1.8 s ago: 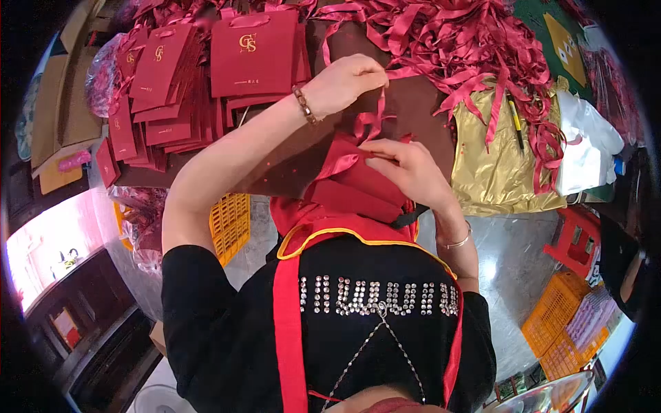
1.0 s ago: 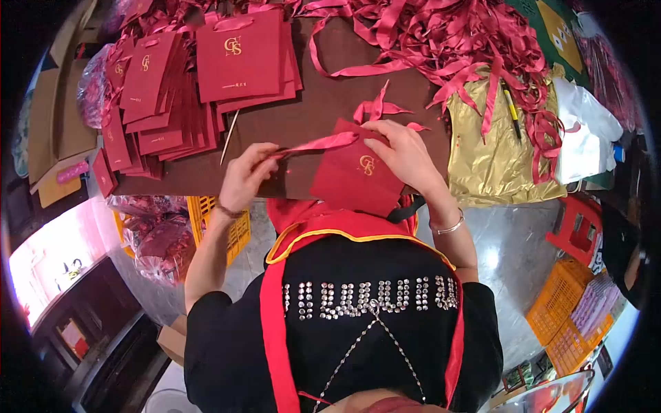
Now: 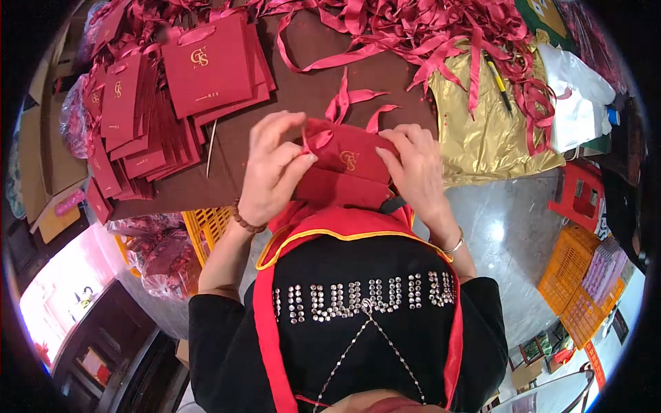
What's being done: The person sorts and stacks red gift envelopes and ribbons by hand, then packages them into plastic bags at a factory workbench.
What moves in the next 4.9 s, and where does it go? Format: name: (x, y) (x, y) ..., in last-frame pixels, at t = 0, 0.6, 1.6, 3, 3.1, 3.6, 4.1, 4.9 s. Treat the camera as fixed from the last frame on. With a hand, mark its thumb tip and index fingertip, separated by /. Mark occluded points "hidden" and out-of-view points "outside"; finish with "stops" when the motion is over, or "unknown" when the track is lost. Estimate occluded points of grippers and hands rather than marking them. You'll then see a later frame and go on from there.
red paper gift bag with gold logo: (346, 165) (351, 166) (356, 167) (363, 170) (363, 170) (365, 170) (364, 168) (356, 165)
left hand: (305, 149)/(301, 146) (343, 163)/(345, 158) (362, 153)/(357, 151) (369, 148)/(358, 153) (370, 148)/(359, 153) (369, 151)/(360, 154) (369, 156)/(365, 158) (353, 146)/(351, 140)
right hand: (385, 151)/(388, 134) (379, 142)/(379, 143) (385, 142)/(380, 147) (384, 155)/(385, 149) (385, 156)/(384, 149) (385, 156)/(384, 148) (386, 157)/(384, 149) (385, 151)/(384, 142)

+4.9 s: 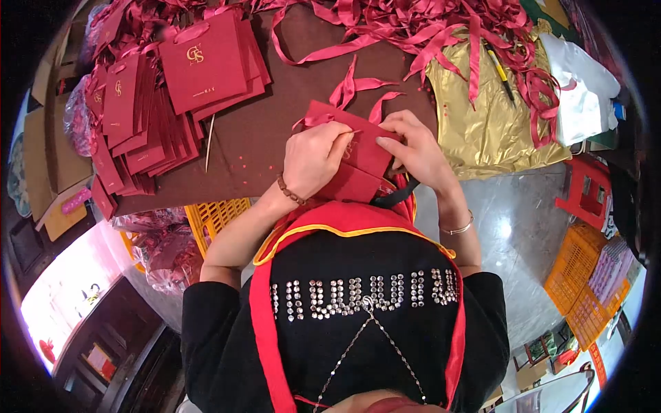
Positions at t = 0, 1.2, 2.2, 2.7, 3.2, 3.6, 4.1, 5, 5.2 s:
red paper gift bag with gold logo: (351, 157) (357, 157) (355, 158) (359, 158) (357, 164) (333, 171) (336, 170) (334, 159) (339, 163)
red satin ribbon handle: (308, 123) (310, 126) (310, 127) (308, 128) (314, 147) (319, 162) (336, 162) (346, 131) (346, 135)
left hand: (348, 137)/(346, 131) (360, 140)/(357, 139) (364, 145)/(357, 150) (367, 144)/(359, 140) (363, 133)/(361, 130) (353, 140)/(353, 139) (368, 114)/(365, 120) (327, 61)/(336, 51) (298, 107)/(301, 93)
right hand: (381, 142)/(380, 133) (381, 136)/(380, 125) (380, 135)/(376, 124) (381, 135)/(377, 124) (378, 144)/(372, 130) (366, 151)/(364, 141) (368, 154)/(367, 144) (372, 142)/(374, 133) (372, 135)/(375, 130)

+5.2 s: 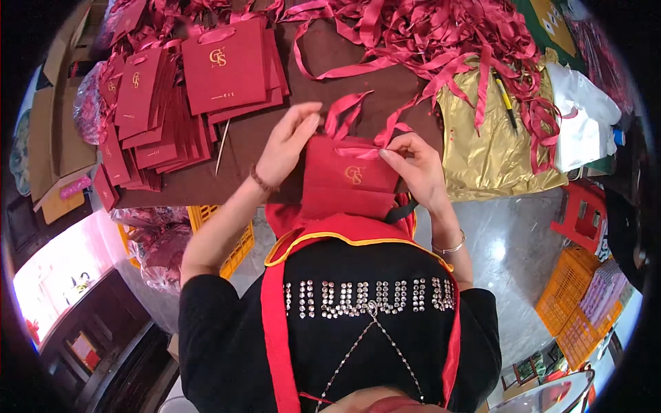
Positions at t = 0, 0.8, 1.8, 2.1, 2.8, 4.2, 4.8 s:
red paper gift bag with gold logo: (350, 179) (344, 119) (221, 68) (228, 67) (249, 48) hidden hidden
red satin ribbon handle: (358, 153) (326, 59) hidden hidden hidden hidden hidden
small stack of red gift bags: (229, 70) (229, 70) (239, 74) (245, 72) (269, 51) (272, 87) (283, 97)
left hand: (316, 122)/(319, 109) (328, 140)/(326, 108) (195, 74)/(160, 62) (212, 74)/(184, 66) (208, 74)/(199, 68) (259, 131)/(182, 102) (247, 135)/(212, 94)
right hand: (383, 155)/(386, 150) (353, 149)/(369, 87) (277, 73)/(282, 62) (247, 66)/(266, 53) (271, 46)/(274, 27) (294, 25)/(266, 30) (325, 61)/(300, 61)

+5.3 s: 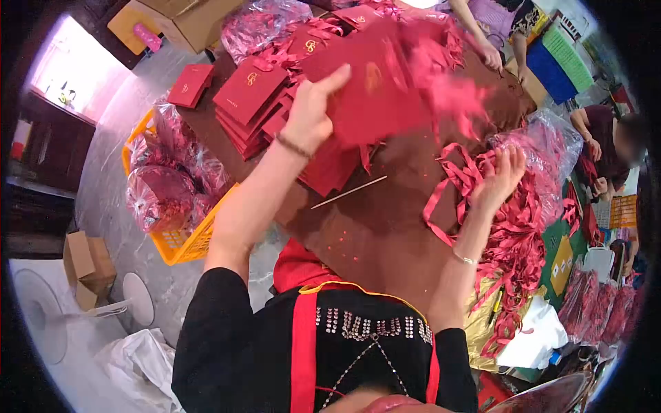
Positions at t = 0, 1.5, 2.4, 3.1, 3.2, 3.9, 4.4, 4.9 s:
small stack of red gift bags: (370, 88) (343, 91) hidden hidden hidden hidden hidden hidden
large stack of red gift bags: (322, 150) (322, 150) (325, 140) (365, 164) (372, 164) (401, 158) (420, 198) (417, 199)
left hand: (350, 70)/(357, 65) (321, 82)/(303, 93) (293, 127)/(275, 137) (344, 167)/(332, 137) (354, 171)/(335, 133) (378, 183)/(373, 117) (386, 198)/(426, 153) (388, 202)/(429, 154)
right hand: (501, 147)/(509, 141) (380, 78)/(370, 78) (328, 126)/(357, 115) (378, 154)/(411, 144) (392, 158)/(419, 150) (435, 187)/(428, 169) (488, 219)/(497, 207) (464, 170)/(484, 145)

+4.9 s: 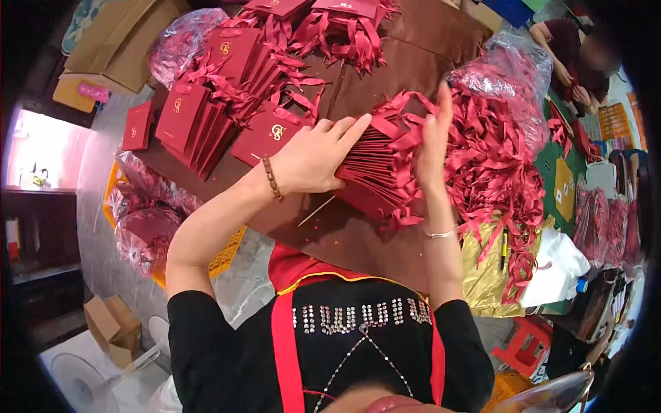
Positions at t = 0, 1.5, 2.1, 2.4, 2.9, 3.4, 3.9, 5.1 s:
large stack of red gift bags: (377, 165) (342, 164) (354, 149) (359, 145) (378, 150) (372, 87) (374, 117) (406, 111)
left hand: (342, 180)/(368, 115) (321, 191)/(319, 98) (348, 177)/(309, 99) (350, 172)/(314, 95) (366, 157)/(342, 86) (367, 107)/(331, 51) (386, 152)/(340, 95) (425, 134)/(428, 75)
right hand: (411, 120)/(431, 86) (379, 189)/(353, 117) (382, 181)/(363, 106) (383, 173)/(365, 103) (410, 174)/(396, 101) (428, 97)/(375, 33) (402, 124)/(364, 80) (424, 128)/(424, 128)

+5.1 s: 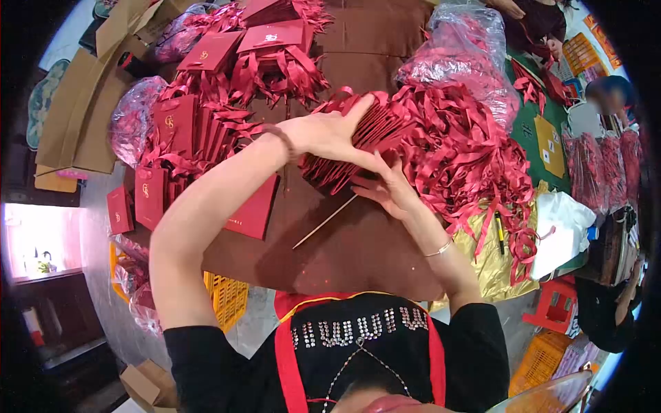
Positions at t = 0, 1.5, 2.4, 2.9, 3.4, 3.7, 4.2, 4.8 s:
large stack of red gift bags: (353, 139) (304, 147) (325, 150) (322, 150) (326, 148) (330, 147) (353, 151) (350, 135)
left hand: (375, 164)/(366, 93) (312, 129)/(300, 50) (306, 187)/(305, 158) (298, 186)/(306, 159) (298, 171)/(304, 152) (300, 176)/(304, 147) (309, 174)/(313, 166) (233, 191)/(218, 172)
right hand: (378, 151)/(381, 145) (423, 99)/(416, 81) (355, 152)/(355, 129) (360, 173)/(349, 144) (357, 172)/(346, 158) (359, 158)/(366, 131) (384, 153)/(381, 137) (374, 136)/(369, 125)

